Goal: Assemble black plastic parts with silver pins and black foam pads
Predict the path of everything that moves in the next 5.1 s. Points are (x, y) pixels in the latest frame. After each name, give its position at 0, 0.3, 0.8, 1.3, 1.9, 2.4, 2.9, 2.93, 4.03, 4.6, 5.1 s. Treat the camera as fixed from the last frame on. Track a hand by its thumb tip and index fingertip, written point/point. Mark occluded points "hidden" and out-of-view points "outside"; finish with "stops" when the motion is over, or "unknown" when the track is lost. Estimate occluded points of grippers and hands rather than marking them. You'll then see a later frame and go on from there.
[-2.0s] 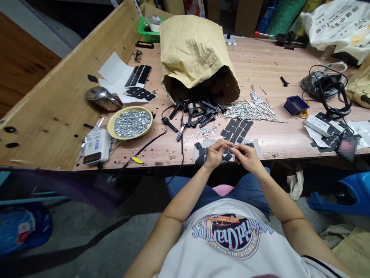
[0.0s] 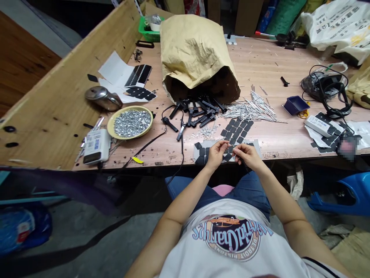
black plastic part with silver pin: (235, 154) (232, 157) (238, 164) (258, 162) (248, 161) (251, 158) (249, 157) (254, 155) hidden hidden hidden
left hand: (227, 144)/(229, 143) (231, 146)/(230, 150) (229, 146)/(230, 149) (223, 144)/(227, 143) (217, 144)/(223, 145) (222, 147)/(225, 149) (221, 147)/(224, 149) (221, 146)/(224, 149) (219, 145)/(222, 148) (203, 122)/(206, 121) (201, 120)/(204, 119)
right hand: (231, 150)/(234, 154) (228, 154)/(230, 154) (235, 164)/(228, 156) (256, 162)/(253, 155) (251, 162)/(247, 156) (251, 158)/(249, 157) (249, 158)/(246, 153) (251, 157)/(248, 153) unknown

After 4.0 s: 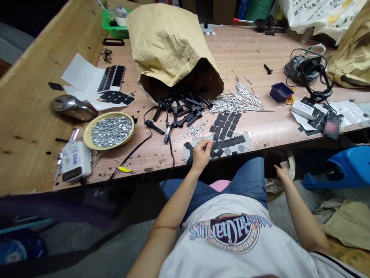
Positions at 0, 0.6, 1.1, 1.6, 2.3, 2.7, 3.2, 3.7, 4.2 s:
bunch of black plastic parts: (187, 114) (187, 114) (187, 114) (187, 114) (169, 113) (154, 113) (136, 116) (151, 124) (156, 129)
left hand: (210, 141)/(213, 144) (192, 120)/(194, 118) (189, 118)/(192, 117) (185, 111)/(188, 112) unknown

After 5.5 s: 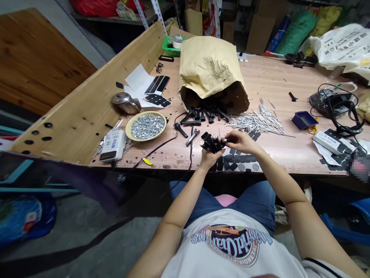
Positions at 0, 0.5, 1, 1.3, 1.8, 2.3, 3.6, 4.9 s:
bunch of black plastic parts: (213, 144) (224, 150) (225, 147) (204, 144) (203, 144) (215, 149) (217, 153) (222, 164)
silver pin: hidden hidden hidden hidden hidden (244, 124) hidden (228, 157)
left hand: (224, 148)/(221, 140) (226, 156)/(225, 148) (232, 155)/(229, 149) (220, 147)/(215, 144) (218, 148)/(214, 146) (225, 152)/(221, 147) (227, 155)/(223, 150) (229, 162)/(227, 154)
right hand: (225, 144)/(223, 140) (214, 161)/(223, 140) (228, 150)/(226, 137) (228, 135)/(225, 133) (223, 130)/(222, 127) (240, 127)/(242, 121) unknown

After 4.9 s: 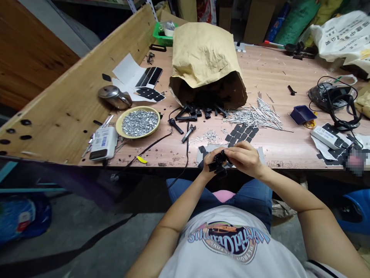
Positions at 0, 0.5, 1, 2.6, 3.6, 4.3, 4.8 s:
bunch of black plastic parts: (219, 161) (211, 153) (211, 152) (215, 156) (221, 159) (224, 161) (217, 155)
left hand: (226, 158)/(224, 150) (219, 150)/(216, 145) (219, 150)/(215, 144) (225, 153)/(221, 147) (225, 156)/(222, 148) (228, 158)/(225, 148) (225, 153)/(220, 146)
right hand: (228, 159)/(221, 158) (234, 112)/(231, 112) (238, 116)/(238, 117) (237, 141)/(232, 134) (238, 169)/(236, 171) (236, 147)/(231, 142) (245, 123)/(243, 123)

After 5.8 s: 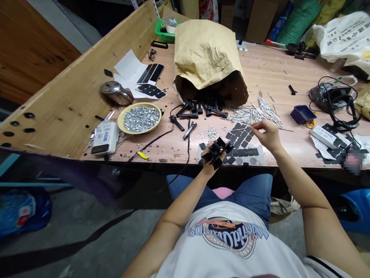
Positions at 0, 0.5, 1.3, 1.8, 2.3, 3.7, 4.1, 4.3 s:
bunch of black plastic parts: (217, 152) (224, 161) (225, 155) (229, 153) (230, 153) hidden (226, 148) (228, 149)
silver pin: (249, 127) (243, 140) (258, 130) (228, 158) (232, 158) hidden hidden hidden
silver pin: hidden hidden hidden hidden hidden (253, 147) (243, 162) (235, 162)
left hand: (224, 150)/(220, 144) (231, 156)/(227, 148) (230, 152)/(228, 144) (229, 153)/(231, 146) (229, 153)/(231, 145) unknown
right hand: (251, 130)/(251, 131) (245, 143)/(241, 139) (256, 133)/(260, 121) (230, 164)/(223, 163) (233, 165)/(227, 165) (260, 144)/(259, 146) (253, 170)/(247, 172) (237, 171)/(231, 171)

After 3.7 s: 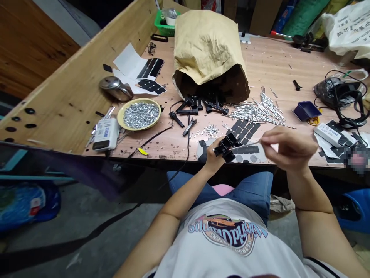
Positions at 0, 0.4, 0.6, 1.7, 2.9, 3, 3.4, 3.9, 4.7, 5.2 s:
bunch of black plastic parts: hidden (226, 146) (228, 147) (232, 151) (215, 139) (223, 144) (238, 128) (247, 121) (241, 126) (241, 126)
silver pin: (252, 144) (241, 160) (234, 159) hidden hidden hidden hidden hidden hidden hidden
right hand: (259, 141)/(259, 143) (251, 168)/(244, 170) (236, 169)/(229, 169) (235, 165)/(226, 166) (237, 143)/(233, 136) (237, 146)/(231, 135) (246, 131)/(245, 127) (252, 124)/(247, 122) (264, 136)/(263, 132) (239, 145)/(236, 147)

